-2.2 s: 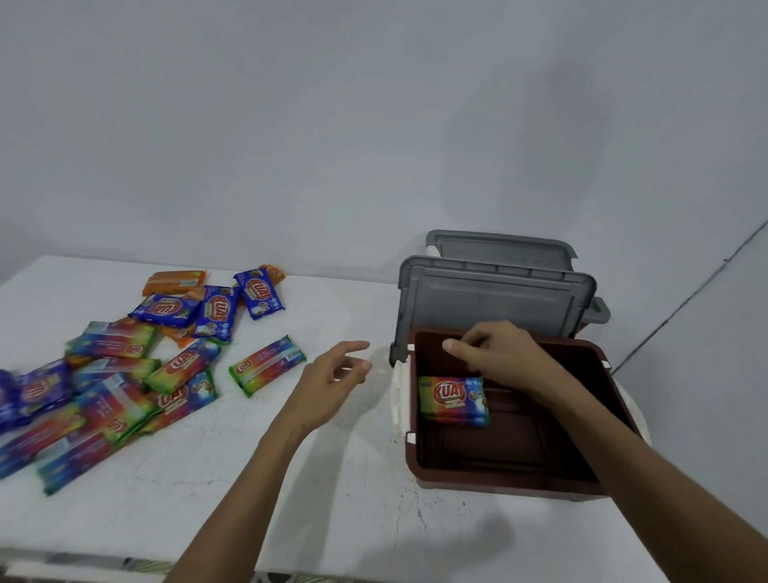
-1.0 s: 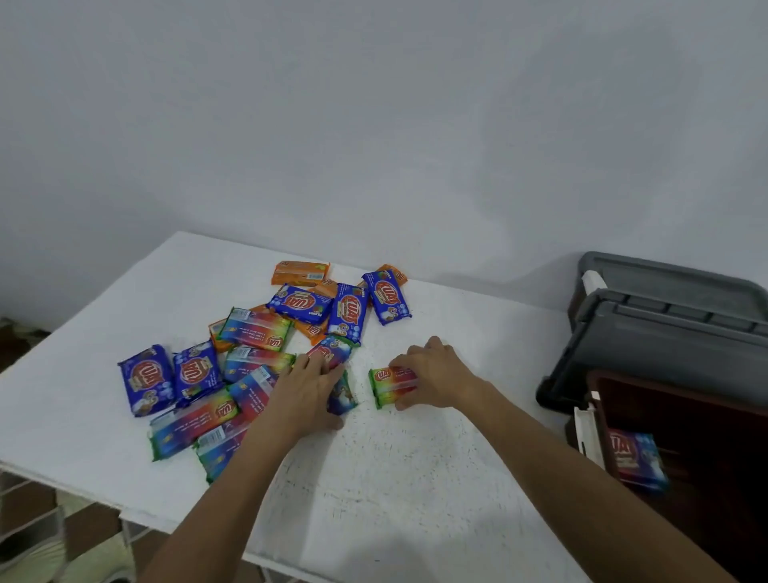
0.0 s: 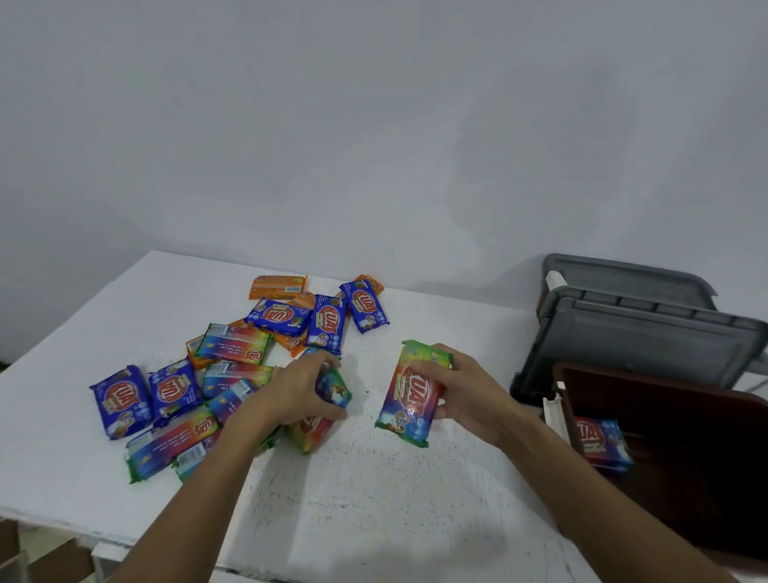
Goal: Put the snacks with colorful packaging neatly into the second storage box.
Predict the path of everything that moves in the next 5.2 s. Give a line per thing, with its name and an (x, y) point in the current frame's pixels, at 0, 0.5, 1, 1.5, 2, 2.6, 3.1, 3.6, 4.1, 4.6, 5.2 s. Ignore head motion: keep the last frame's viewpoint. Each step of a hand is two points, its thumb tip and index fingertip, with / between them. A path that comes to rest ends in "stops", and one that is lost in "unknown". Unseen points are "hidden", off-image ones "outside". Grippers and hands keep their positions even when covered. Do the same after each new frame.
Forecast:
rainbow snack packet: (413, 393) (463, 378) (614, 384) (618, 422) (598, 434) (660, 444) hidden hidden hidden hidden hidden
rainbow snack packet: (322, 406) (374, 379) (481, 368) (560, 369) (569, 365) (629, 378) (643, 423) (604, 428) stops
rainbow snack packet: (314, 357) (314, 357) (314, 357) (314, 357) (314, 357) (314, 357) (314, 357) (314, 357) (314, 357) (314, 357) (305, 372)
left hand: (348, 411)/(341, 367) (364, 352)/(364, 361) (448, 352)/(451, 353) (529, 364)/(521, 348) (548, 373)/(533, 357) (609, 379)/(572, 338) (571, 376)/(568, 368) (578, 377)/(565, 363) (512, 389)/(511, 384) (327, 377)/(325, 364) (315, 389)/(291, 357)
right hand: (412, 362)/(413, 354) (474, 373)/(463, 348) (609, 384)/(589, 366) (627, 419)/(620, 418) (612, 429)/(649, 439) (641, 392)/(640, 396) (656, 407)/(650, 413) (623, 417)/(631, 429) (633, 375)/(639, 392) (429, 326)/(437, 330) (317, 320)/(340, 322)

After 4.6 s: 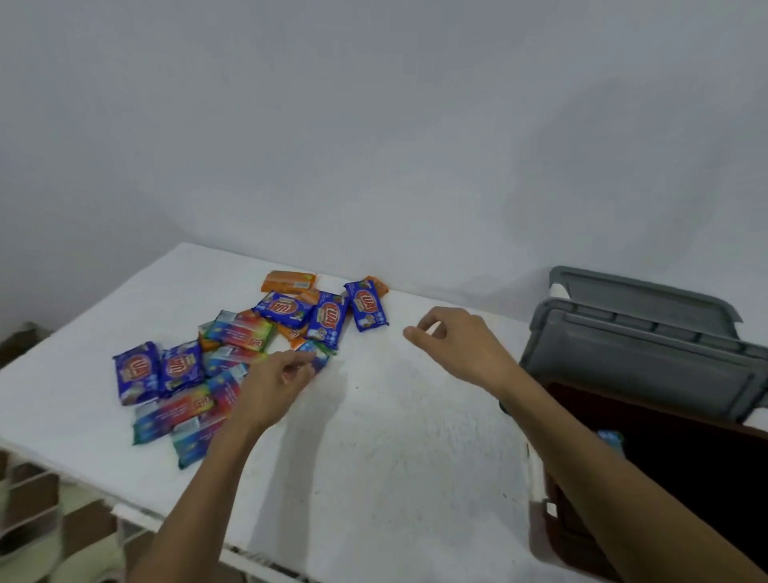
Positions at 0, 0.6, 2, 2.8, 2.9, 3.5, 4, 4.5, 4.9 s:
rainbow snack packet: (307, 358) (297, 361) (396, 335) (589, 390) (586, 393) (586, 397) (586, 398) (605, 411) (603, 438)
blue snack packet: (328, 319) (325, 318) (496, 328) (732, 452) (717, 460) (660, 477) (677, 493) (669, 497) (669, 497)
left hand: (311, 367)/(313, 355) (305, 378)/(288, 347) (401, 336)/(391, 314) (591, 390)/(578, 363) (589, 393)/(573, 367) (596, 396)/(573, 368) (594, 394)/(578, 371) (615, 403)/(601, 381) (556, 388)/(549, 381)
right hand: (405, 325)/(417, 330) (315, 315)/(339, 319) (504, 317)/(501, 321) (740, 441)/(760, 434) (728, 451)/(741, 439) (678, 474)/(697, 464) (679, 445)/(698, 446) (649, 413)/(639, 411) (641, 434)/(638, 438)

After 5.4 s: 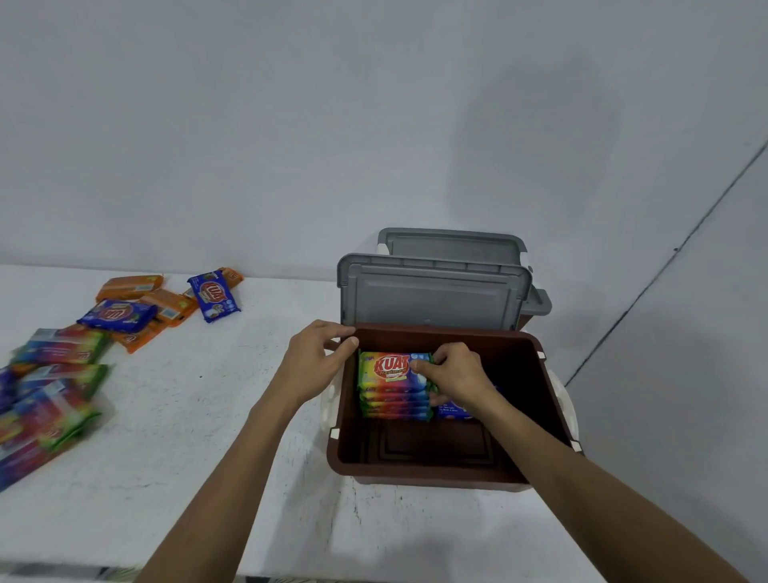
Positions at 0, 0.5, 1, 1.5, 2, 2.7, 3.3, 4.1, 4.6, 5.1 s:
rainbow snack packet: (56, 411) (56, 411) (56, 411) (52, 410) (43, 398) (17, 382) (38, 371) (281, 327) (361, 328) (362, 336)
blue snack packet: (116, 315) (116, 315) (116, 315) (116, 315) (116, 315) (105, 315) (136, 297) (387, 322) (484, 374) (468, 391)
left hand: (354, 336)/(354, 325) (284, 359)/(287, 346) (44, 410)/(51, 391) (34, 401)/(14, 418) (13, 369)/(35, 389) outside/(21, 359) (51, 351)/(50, 350) (269, 310)/(291, 315) (351, 307)/(375, 313) (352, 314)/(371, 317)
right hand: (412, 362)/(429, 369) (371, 312)/(386, 326) (135, 337)/(165, 340) (53, 381)/(79, 386) (39, 343)/(50, 370) (91, 325)/(119, 293) (122, 289)/(142, 278) (394, 312)/(401, 303) (488, 363)/(497, 349) (478, 380)/(494, 365)

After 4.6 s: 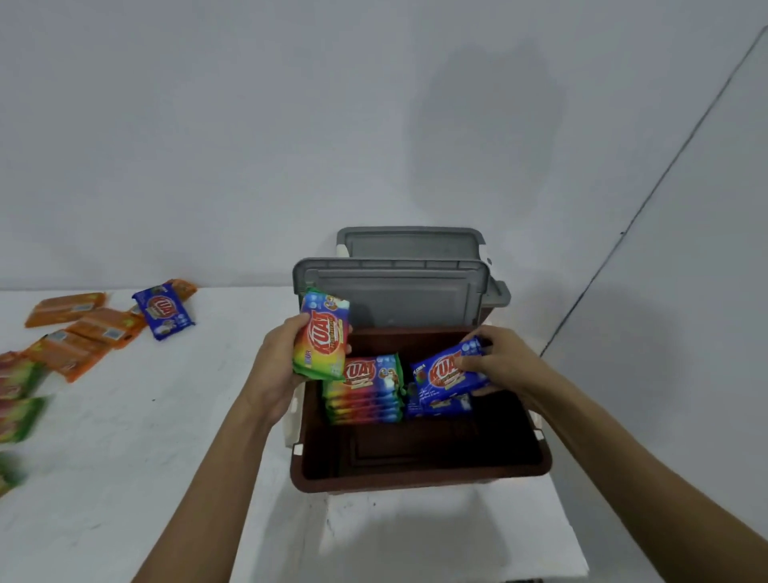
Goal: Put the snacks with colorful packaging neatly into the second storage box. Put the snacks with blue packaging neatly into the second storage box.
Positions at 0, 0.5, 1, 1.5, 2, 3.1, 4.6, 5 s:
rainbow snack packet: (322, 335) (323, 343) (326, 344) (369, 359) (435, 385) (443, 443) hidden hidden
blue snack packet: (449, 371) (434, 389) (435, 390) stops
blue snack packet: (162, 310) (162, 310) (162, 310) (162, 310) (162, 310) (162, 310) (147, 303) (141, 313)
left hand: (308, 315)/(334, 319) (310, 323)/(330, 323) (314, 322)/(322, 323) (369, 333)/(376, 320) (353, 338)/(355, 331) (334, 339)/(339, 332) (1, 484)/outside outside
right hand: (452, 360)/(460, 345) (445, 377)/(460, 359) (442, 359)/(452, 348) (400, 330)/(405, 312) (447, 376)/(435, 360) (452, 426)/(448, 402) (132, 330)/(157, 296) (129, 309)/(140, 306)

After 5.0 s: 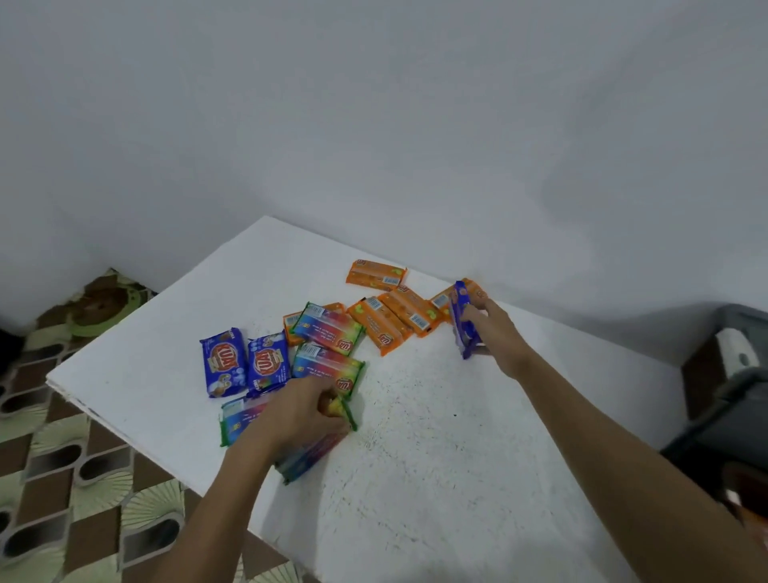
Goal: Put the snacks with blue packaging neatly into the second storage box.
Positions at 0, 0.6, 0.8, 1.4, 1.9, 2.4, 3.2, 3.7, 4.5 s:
rainbow snack packet: (317, 440) (440, 427) (490, 432) (623, 462) (714, 487) (759, 500) (741, 506) outside outside
blue snack packet: (463, 319) (570, 371) (641, 385) outside outside outside outside outside outside
left hand: (352, 419)/(345, 397) (455, 401)/(444, 394) (491, 405)/(498, 403) (660, 451)/(653, 432) (761, 487)/(760, 472) outside outside outside outside
right hand: (461, 314)/(461, 310) (566, 363)/(568, 356) (650, 392)/(644, 379) outside outside outside outside outside outside

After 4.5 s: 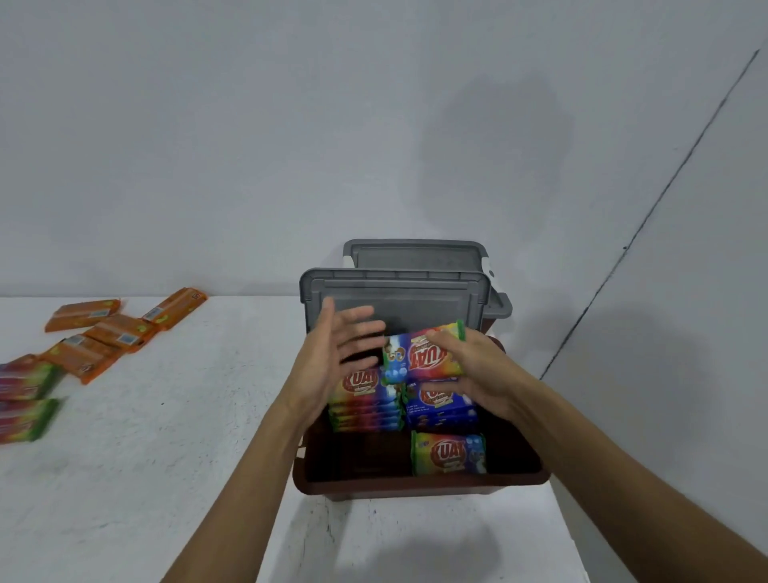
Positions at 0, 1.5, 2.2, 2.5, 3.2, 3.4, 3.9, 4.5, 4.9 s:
rainbow snack packet: (424, 353) (445, 448) stops
rainbow snack packet: (24, 421) (24, 421) (24, 421) (24, 421) (17, 425) (3, 424) (49, 365) (251, 356) (359, 359)
blue snack packet: outside outside outside outside outside outside outside (164, 333) (272, 326)
left hand: (332, 300)/(374, 311) (301, 326)/(325, 332) (69, 370)/(115, 374) outside outside outside outside (146, 344)/(149, 322) (267, 339)/(253, 303)
right hand: (424, 336)/(421, 339) (453, 420)/(435, 418) (231, 333)/(223, 332) (65, 366)/(68, 364) outside/(40, 397) outside/(14, 419) (43, 366)/(51, 358) (250, 344)/(259, 323) (366, 361)/(359, 331)

